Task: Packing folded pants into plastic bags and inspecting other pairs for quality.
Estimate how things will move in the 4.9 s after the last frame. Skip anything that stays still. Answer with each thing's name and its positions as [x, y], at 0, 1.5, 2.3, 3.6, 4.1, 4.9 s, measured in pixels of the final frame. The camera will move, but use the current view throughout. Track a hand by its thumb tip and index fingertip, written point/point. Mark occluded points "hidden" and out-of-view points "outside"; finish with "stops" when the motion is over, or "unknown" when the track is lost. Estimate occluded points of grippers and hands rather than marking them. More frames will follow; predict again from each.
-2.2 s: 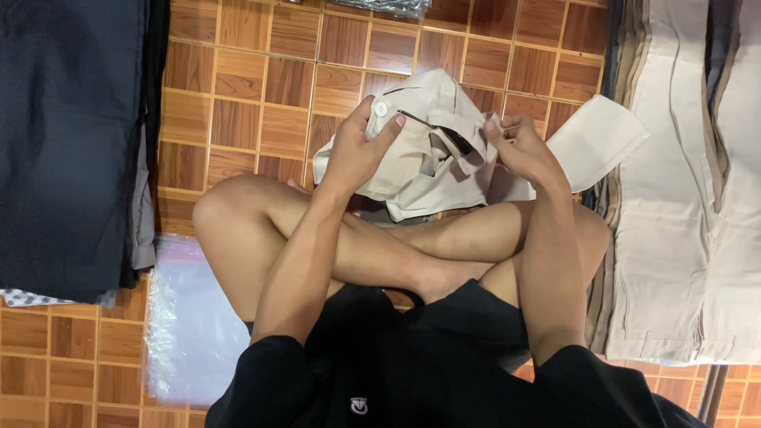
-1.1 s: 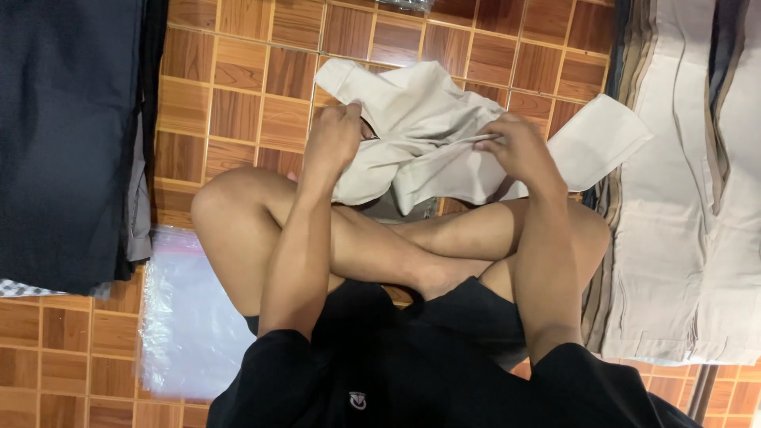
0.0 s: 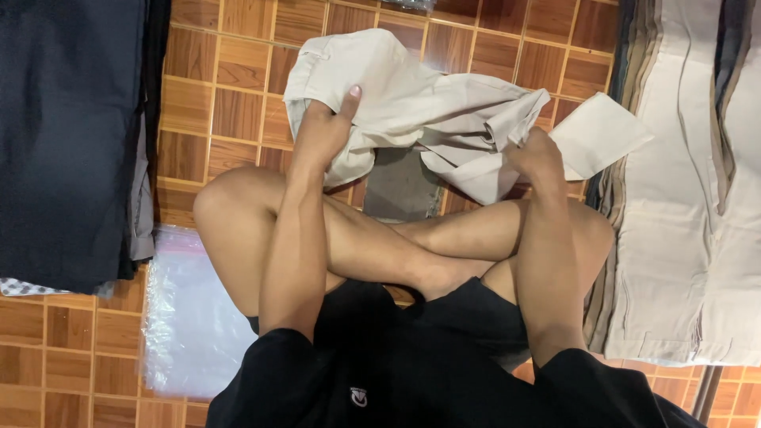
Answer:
cream-colored pants: [416, 109] [348, 79] [345, 78] [336, 89] stops
left hand: [353, 95]/[343, 91] [320, 126]/[343, 114] [380, 139]/[384, 137] [430, 147]/[428, 162] [419, 113]/[415, 128] [455, 158]/[449, 114]
right hand: [510, 149]/[521, 145] [416, 196]/[417, 179] [419, 177]/[420, 161] [498, 111]/[502, 100] [468, 117]/[486, 106] [506, 131]/[483, 82]

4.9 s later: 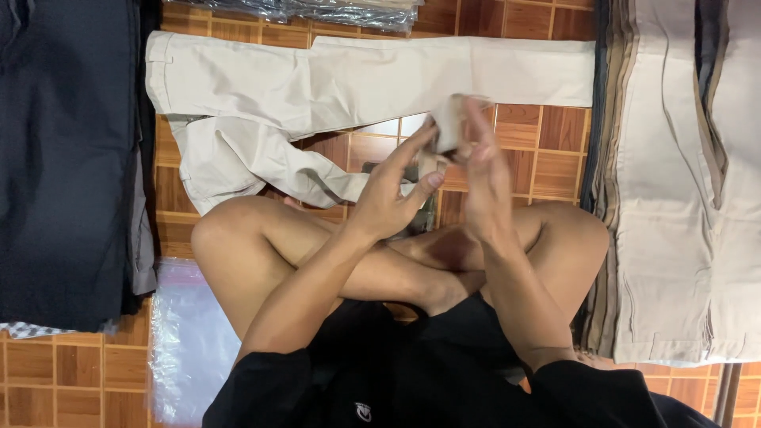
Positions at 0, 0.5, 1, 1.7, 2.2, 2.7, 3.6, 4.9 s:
left hand: [444, 172]/[436, 129] [412, 142]/[410, 146] [375, 126]/[388, 126] [442, 175]/[443, 169] [421, 154]/[415, 158] [418, 152]/[417, 154] [401, 134]/[398, 121] [405, 152]/[387, 79]
right hand: [488, 145]/[467, 96] [439, 153]/[450, 135] [485, 130]/[482, 116] [458, 140]/[439, 137] [418, 171]/[418, 169] [424, 171]/[426, 161] [442, 134]/[448, 118] [474, 127]/[464, 118]

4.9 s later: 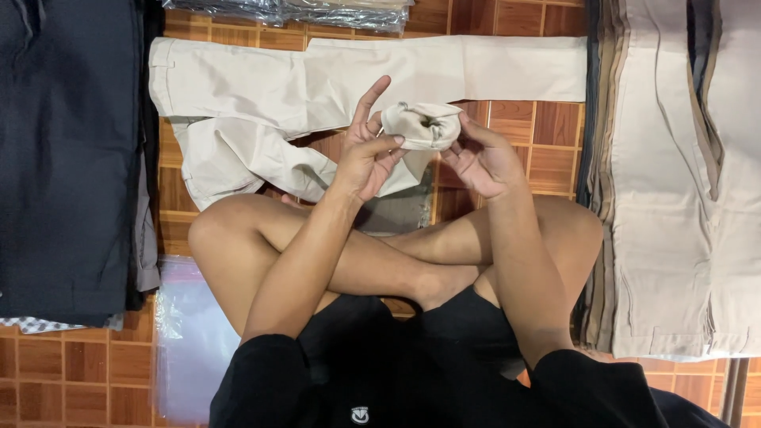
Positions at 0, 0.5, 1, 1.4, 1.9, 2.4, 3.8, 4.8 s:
left hand: [400, 147]/[382, 78] [417, 157]/[433, 125] [402, 137]/[399, 88] [398, 146]/[406, 102] [417, 140]/[427, 128] [420, 131]/[423, 122] [427, 138]/[429, 98] [402, 124]/[408, 138]
right hand: [468, 123]/[458, 115] [451, 174]/[450, 183] [458, 125]/[442, 132] [469, 126]/[457, 120] [484, 129]/[477, 124] [464, 140]/[462, 131] [494, 112]/[464, 133] [446, 136]/[444, 140]

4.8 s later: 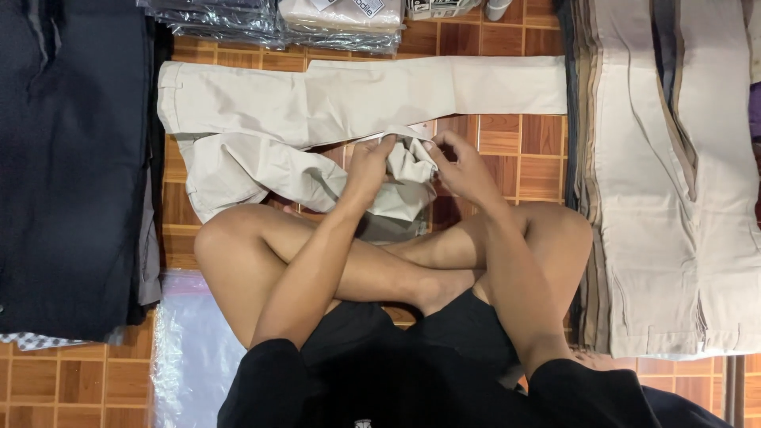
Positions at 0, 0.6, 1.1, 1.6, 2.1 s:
left hand: [390, 138]/[396, 151] [392, 148]/[382, 133] [415, 148]/[420, 143] [398, 128]/[396, 143] [410, 149]/[406, 144]
right hand: [431, 148]/[430, 152] [450, 141]/[461, 143] [446, 134]/[443, 140] [436, 158]/[441, 147] [472, 122]/[472, 127]

